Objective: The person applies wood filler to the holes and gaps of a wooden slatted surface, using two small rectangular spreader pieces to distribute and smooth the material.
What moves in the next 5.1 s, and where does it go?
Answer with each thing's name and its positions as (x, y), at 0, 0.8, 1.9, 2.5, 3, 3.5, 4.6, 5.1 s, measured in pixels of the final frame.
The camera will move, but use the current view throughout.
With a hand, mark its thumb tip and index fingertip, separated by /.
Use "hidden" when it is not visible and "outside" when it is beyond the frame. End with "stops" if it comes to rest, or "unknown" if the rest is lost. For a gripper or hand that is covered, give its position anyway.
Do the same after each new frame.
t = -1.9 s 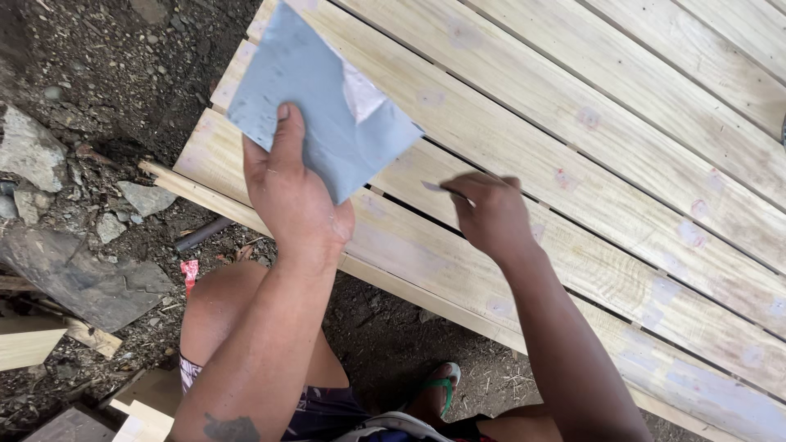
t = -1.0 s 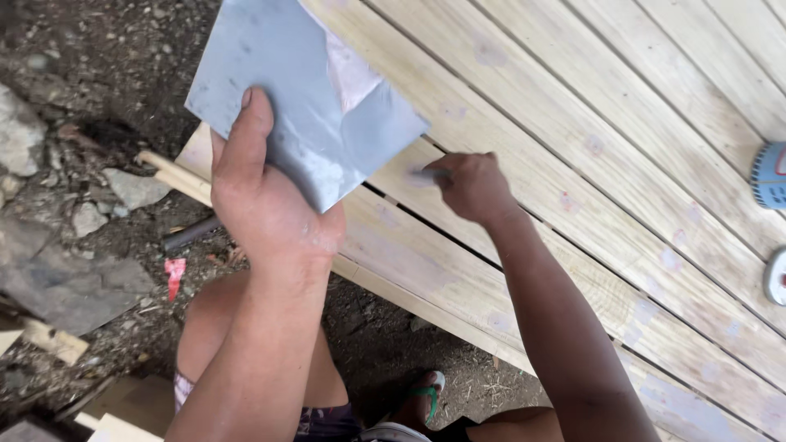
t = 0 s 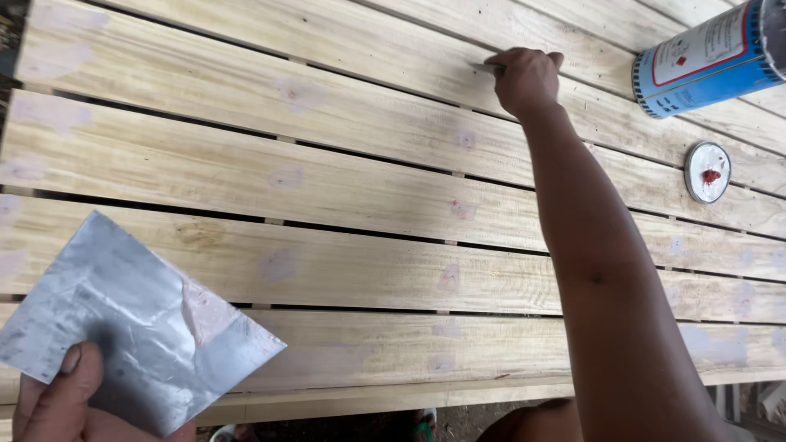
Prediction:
large metal spreader with filler: (138, 322) outside hidden hidden hidden outside hidden hidden
small gray metal spreader: (491, 68) (484, 80) hidden outside (303, 12) (295, 11) (158, 153) (149, 165)
left hand: (74, 350)/(83, 303) outside/(332, 405) unknown
right hand: (495, 69)/(486, 66) (505, 85)/(501, 75) unknown

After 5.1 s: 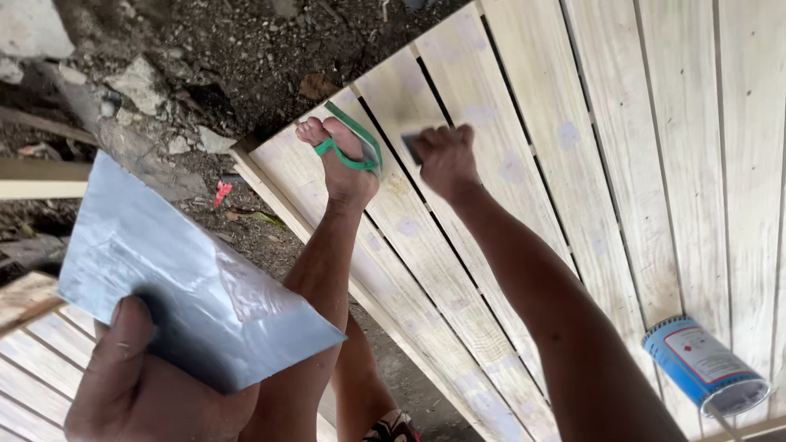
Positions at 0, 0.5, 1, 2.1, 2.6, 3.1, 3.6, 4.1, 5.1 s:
large metal spreader with filler: (190, 280) (265, 274) (609, 436) outside outside outside outside outside outside
small gray metal spreader: (415, 146) (482, 221) (569, 361) (591, 110) (511, 12) (515, 14) (532, 7) (529, 7) (687, 363)
left hand: (125, 306)/(161, 265) (227, 303)/(222, 255) outside/(509, 406) outside outside outside outside outside outside
right hand: (429, 159)/(419, 149) (482, 237)/(486, 216) (578, 371)/(577, 344) (585, 127)/(575, 103) (527, 32)/(514, 11) (523, 30)/(508, 12) (538, 28)/outside (537, 29)/(526, 2) (682, 374)/(697, 365)

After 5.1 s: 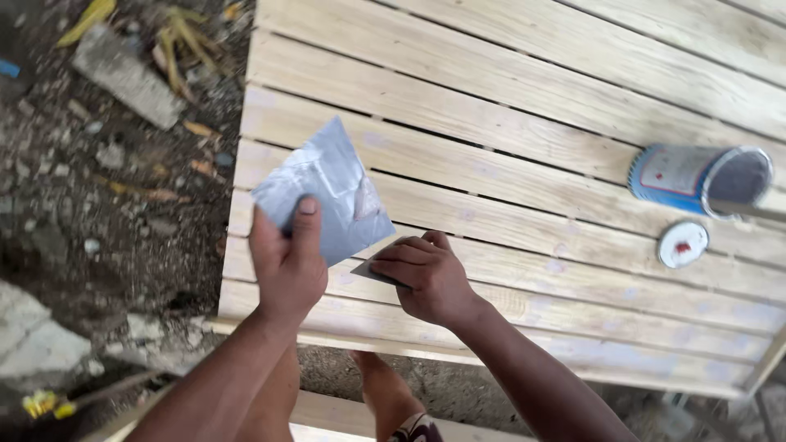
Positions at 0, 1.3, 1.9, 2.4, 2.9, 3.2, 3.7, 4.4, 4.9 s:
large metal spreader with filler: (325, 194) (435, 52) (440, 60) (423, 35) (437, 29) outside outside outside outside
small gray metal spreader: (386, 265) (507, 166) (480, 169) (498, 136) (492, 82) (467, 66) (406, 81) (380, 100) (268, 61)
left hand: (304, 206)/(301, 186) (425, 53)/(430, 38) (430, 52)/(438, 48) (412, 28)/(419, 20) (424, 18)/(426, 13) outside outside outside outside
right hand: (403, 270)/(382, 265) (510, 173)/(504, 162) (485, 179)/(482, 169) (498, 146)/(496, 127) (482, 99)/(492, 77) (472, 78)/(462, 42) (416, 84)/(402, 71) (383, 111)/(374, 92) (276, 74)/(257, 63)

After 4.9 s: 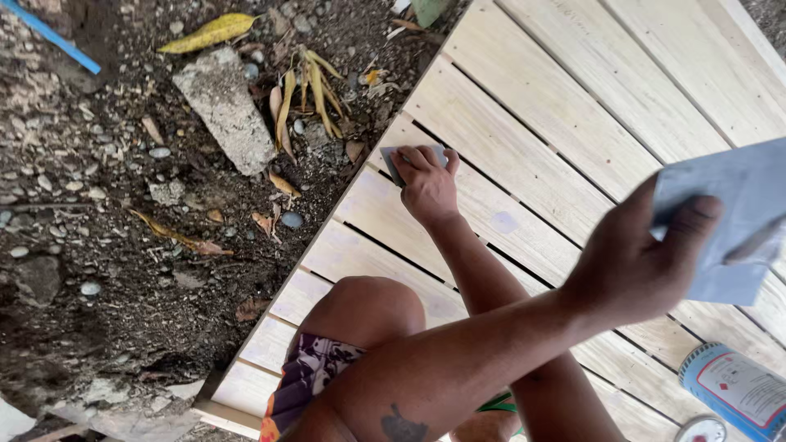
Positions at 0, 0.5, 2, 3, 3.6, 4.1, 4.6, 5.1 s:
large metal spreader with filler: (727, 221) (724, 210) (628, 103) (675, 90) (694, 97) (691, 72) (674, 74) (621, 49)
small gray metal spreader: (405, 162) (409, 159) (692, 204) (452, 89) (431, 101) (431, 119) (430, 127) (446, 123)
left hand: (711, 218)/(701, 212) (715, 197)/(705, 195) (597, 101)/(599, 90) (657, 95)/(660, 83) (673, 97)/(675, 85) (664, 74)/(664, 69) (658, 67)/(661, 66) (589, 53)/(592, 38)
right hand: (408, 178)/(391, 159) (410, 179)/(394, 164) (660, 224)/(703, 184) (458, 112)/(449, 82) (448, 113)/(438, 83) (449, 135)/(422, 116) (442, 141)/(420, 117) (464, 126)/(464, 95)

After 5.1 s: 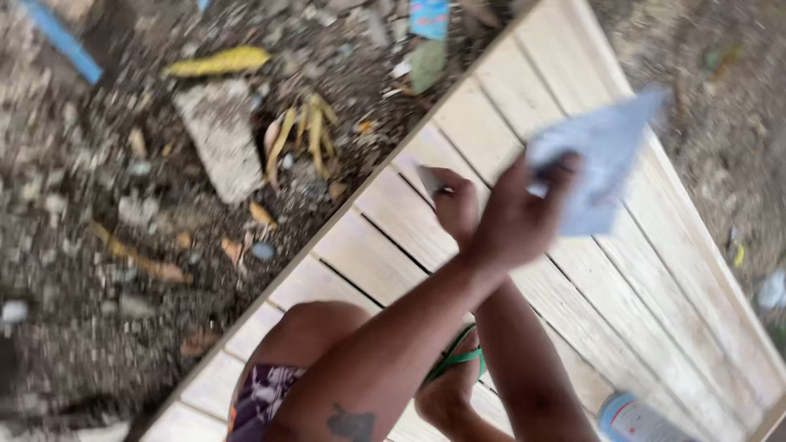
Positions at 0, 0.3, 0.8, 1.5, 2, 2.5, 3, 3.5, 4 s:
large metal spreader with filler: (592, 166) (558, 145) (586, 195) (572, 189) (568, 185) (576, 177) (554, 175) (619, 202) (709, 296)
small gray metal spreader: (431, 182) (635, 229) (612, 255) (493, 254) (565, 257) (551, 246) (514, 215) (685, 254) (751, 370)
left hand: (572, 165)/(570, 152) (542, 148)/(542, 130) (585, 187)/(581, 174) (569, 185)/(562, 178) (565, 181)/(560, 170) (569, 190)/(562, 173) (552, 177)/(545, 163) (606, 200)/(602, 187) (711, 291)/(698, 276)
right hand: (446, 187)/(449, 161) (605, 245)/(641, 204) (610, 284)/(608, 254) (498, 267)/(496, 246) (558, 272)/(564, 243) (554, 261)/(543, 240) (523, 228)/(517, 210) (664, 271)/(666, 257) (734, 392)/(754, 362)

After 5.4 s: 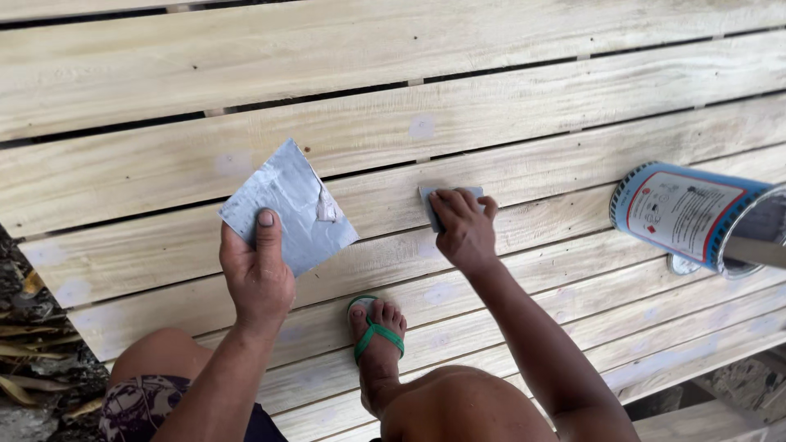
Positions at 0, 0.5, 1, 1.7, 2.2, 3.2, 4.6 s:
large metal spreader with filler: (290, 209) (324, 214) (412, 179) (466, 176) (446, 178) (399, 191) (372, 206)
small gray metal spreader: (442, 204) (417, 234) (476, 231) (545, 231) (501, 222) (524, 230) hidden
left hand: (267, 214)/(270, 196) (301, 220)/(303, 200) (392, 178)/(394, 164) (455, 170)/(449, 159) (435, 173)/(432, 165) (385, 186)/(384, 174) (357, 207)/(359, 191)
right hand: (449, 218)/(434, 196) (434, 242)/(418, 218) (491, 247)/(474, 213) (547, 247)/(547, 221) (490, 247)/(509, 215) (518, 251)/(510, 227) (523, 204)/(524, 218)

